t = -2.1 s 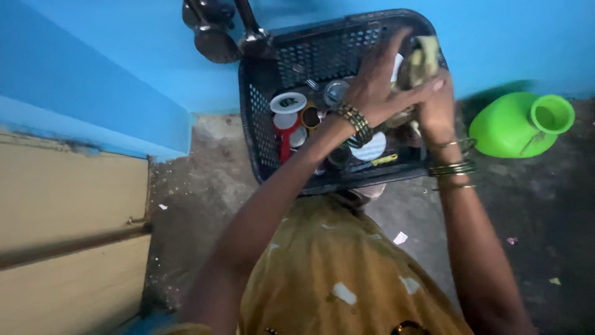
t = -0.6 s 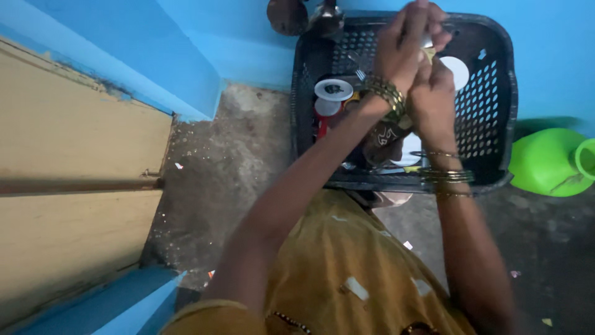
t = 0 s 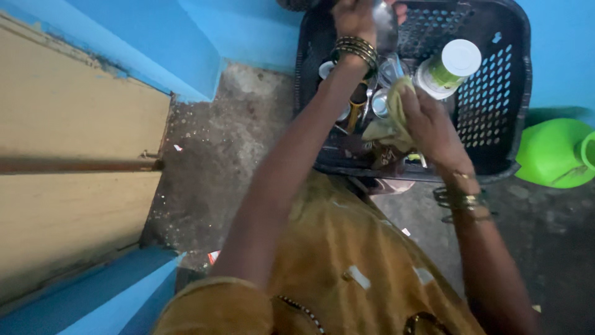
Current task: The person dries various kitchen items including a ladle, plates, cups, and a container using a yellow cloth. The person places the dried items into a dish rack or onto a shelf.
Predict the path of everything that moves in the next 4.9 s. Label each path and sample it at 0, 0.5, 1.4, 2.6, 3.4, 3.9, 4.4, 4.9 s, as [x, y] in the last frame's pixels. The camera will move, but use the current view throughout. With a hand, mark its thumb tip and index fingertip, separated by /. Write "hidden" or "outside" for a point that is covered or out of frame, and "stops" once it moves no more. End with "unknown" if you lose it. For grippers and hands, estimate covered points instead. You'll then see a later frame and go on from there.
yellow and brown cloth: [390, 121] [433, 137] [524, 62] [462, 74] [477, 68] [450, 74] [435, 111] [474, 70]
steel ladle: [390, 61] [386, 57] [457, 79] [479, 52] [482, 65] [473, 53] [407, 89] [431, 99]
left hand: outside outside [404, 82]/[406, 71] [411, 64]/[413, 55] [421, 81]/[424, 73] [421, 82]/[413, 64] [407, 127]/[426, 89] [449, 106]/[433, 97]
right hand: [409, 95]/[398, 108] [463, 111]/[442, 112] outside/[559, 26] [526, 27]/[498, 26] [489, 63]/[481, 46] [441, 83]/[438, 77] [445, 128]/[438, 104] [501, 80]/[497, 67]

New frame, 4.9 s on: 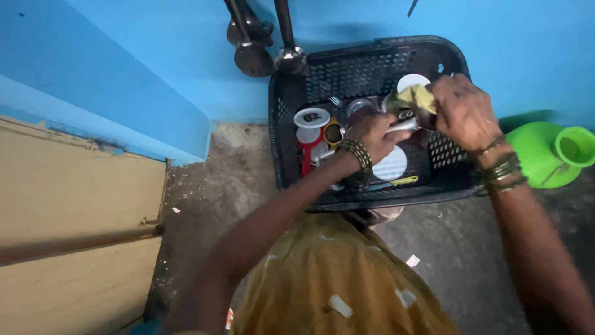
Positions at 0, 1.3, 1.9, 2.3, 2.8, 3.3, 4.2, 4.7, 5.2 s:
yellow and brown cloth: [418, 100] [456, 120] [411, 122] [428, 100] [464, 111] [470, 126] [420, 139] [426, 108] [381, 142]
steel ladle: [390, 130] [352, 111] [367, 121] [374, 120] [375, 119] [339, 105] [378, 106] [412, 114] [392, 118]
left hand: [407, 133]/[393, 128] [366, 124]/[357, 123] [391, 131]/[385, 128] [392, 120]/[389, 118] [392, 137]/[401, 122] [332, 112]/[342, 96] [376, 118]/[374, 107] [399, 132]/[391, 111] [379, 45]/[396, 60]
right hand: [444, 105]/[436, 95] [490, 102]/[468, 92] [429, 97]/[424, 103] [466, 99]/[439, 78] [503, 107]/[481, 87] [485, 113]/[465, 95] [442, 110]/[419, 103] [427, 98]/[419, 91] [388, 114]/[385, 109]

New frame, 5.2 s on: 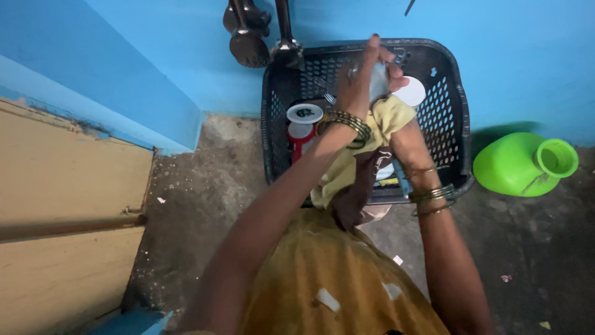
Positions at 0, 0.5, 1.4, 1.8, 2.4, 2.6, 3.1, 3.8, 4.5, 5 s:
yellow and brown cloth: [372, 140] [375, 144] [436, 113] [370, 116] [338, 54] [323, 48] [331, 40] [332, 38] [343, 52] [380, 86]
steel ladle: [384, 116] [355, 103] [342, 84] [353, 83] [325, 48] [316, 27] [323, 29] [323, 20] [296, 19] [285, 20]
left hand: [375, 41]/[391, 58] [310, 29]/[336, 41] [290, 105]/[298, 99] [301, 110]/[309, 109] [292, 42]/[296, 37] outside outside outside outside [297, 6]/outside
right hand: [380, 112]/[377, 107] [382, 135]/[375, 126] [468, 98]/[440, 90] [384, 94]/[378, 85] [329, 53]/[330, 40] [324, 37]/[324, 17] [329, 37]/[327, 12] [331, 28]/[328, 13] [343, 49]/[345, 28] [387, 98]/[382, 74]

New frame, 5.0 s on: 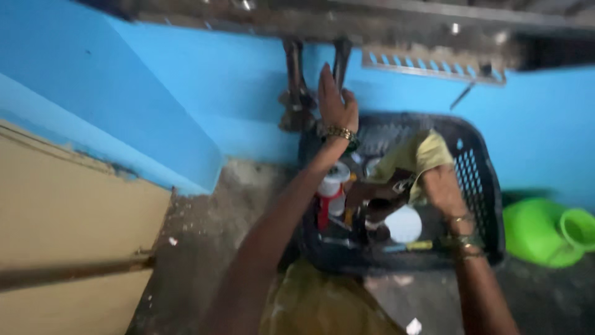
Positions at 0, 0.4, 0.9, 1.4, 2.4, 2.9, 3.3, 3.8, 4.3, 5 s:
yellow and brown cloth: [416, 160] [472, 202] [444, 230] [416, 231] [410, 230] [409, 231] [410, 232] [419, 232] [448, 235] [471, 169]
shallow round steel dish: [386, 172] [386, 172] [386, 172] [386, 172] [386, 172] [386, 172] [399, 187] [416, 181] [435, 190] [466, 192]
left hand: [343, 87]/[325, 57] [385, 163]/[394, 158] [349, 223]/[343, 221] [336, 221]/[332, 217] [377, 193]/[368, 163] [376, 209]/[378, 175] [381, 216]/[391, 178] [374, 180]/[393, 184] [416, 163]/[430, 170] [451, 157]/[465, 158]
right hand: [424, 172]/[419, 150] [478, 212]/[478, 193] [448, 238]/[445, 223] [409, 239]/[406, 230] [397, 239]/[392, 230] [395, 238]/[391, 229] [393, 239]/[389, 229] [411, 243]/[410, 230] [463, 229]/[464, 216] [473, 165]/[491, 157]

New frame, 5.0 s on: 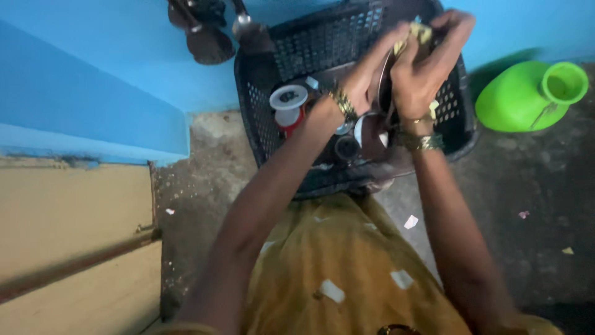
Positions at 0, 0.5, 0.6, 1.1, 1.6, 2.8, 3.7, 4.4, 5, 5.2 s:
yellow and brown cloth: [412, 47] [389, 65] [390, 59] [383, 79] [396, 63] [382, 105] [447, 84] [435, 99] [453, 98] [441, 87]
shallow round steel dish: [392, 74] [392, 54] [392, 52] [390, 66] [390, 52] [383, 51] [459, 0] [426, 37] [419, 71] [418, 72]
left hand: [392, 38]/[412, 35] [380, 82]/[378, 73] [379, 74]/[378, 65] [377, 86]/[371, 79] [380, 53]/[378, 50] [357, 29]/[366, 37] [429, 98]/[418, 78] [394, 89]/[390, 81] [400, 70]/[382, 59] [412, 72]/[407, 62]
right hand: [414, 40]/[431, 22] [404, 52]/[405, 39] [407, 46]/[408, 30] [403, 66]/[401, 50] [408, 54]/[423, 42] [374, 104]/[378, 90] outside [474, 0]/[452, 10] [448, 18]/[438, 28] outside/[444, 10]

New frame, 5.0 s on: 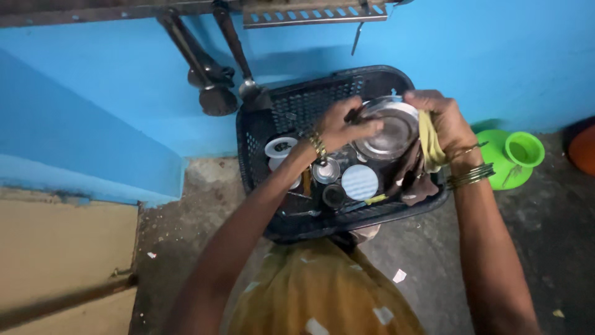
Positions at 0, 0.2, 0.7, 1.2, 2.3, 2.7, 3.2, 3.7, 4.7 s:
yellow and brown cloth: [423, 154] [412, 144] [388, 169] [402, 158] [357, 129] [375, 159] [375, 174] [394, 152] [377, 160]
shallow round steel dish: [387, 128] [388, 129] [390, 135] [390, 129] [370, 117] [372, 126] [375, 129] [377, 124] [389, 117]
left hand: [377, 129]/[363, 119] [388, 131]/[384, 122] [393, 144]/[387, 126] [400, 143]/[388, 140] [342, 92]/[360, 122] [365, 103]/[366, 138] [356, 103]/[355, 137] [371, 93]/[364, 130] [355, 77]/[364, 106]
right hand: [414, 92]/[407, 98] [421, 79]/[410, 86] [418, 111]/[403, 123] [408, 94]/[408, 121] [361, 140]/[362, 124] [391, 98]/[377, 102] [408, 121]/[390, 129] [390, 95]/[394, 116] [432, 94]/[411, 100]

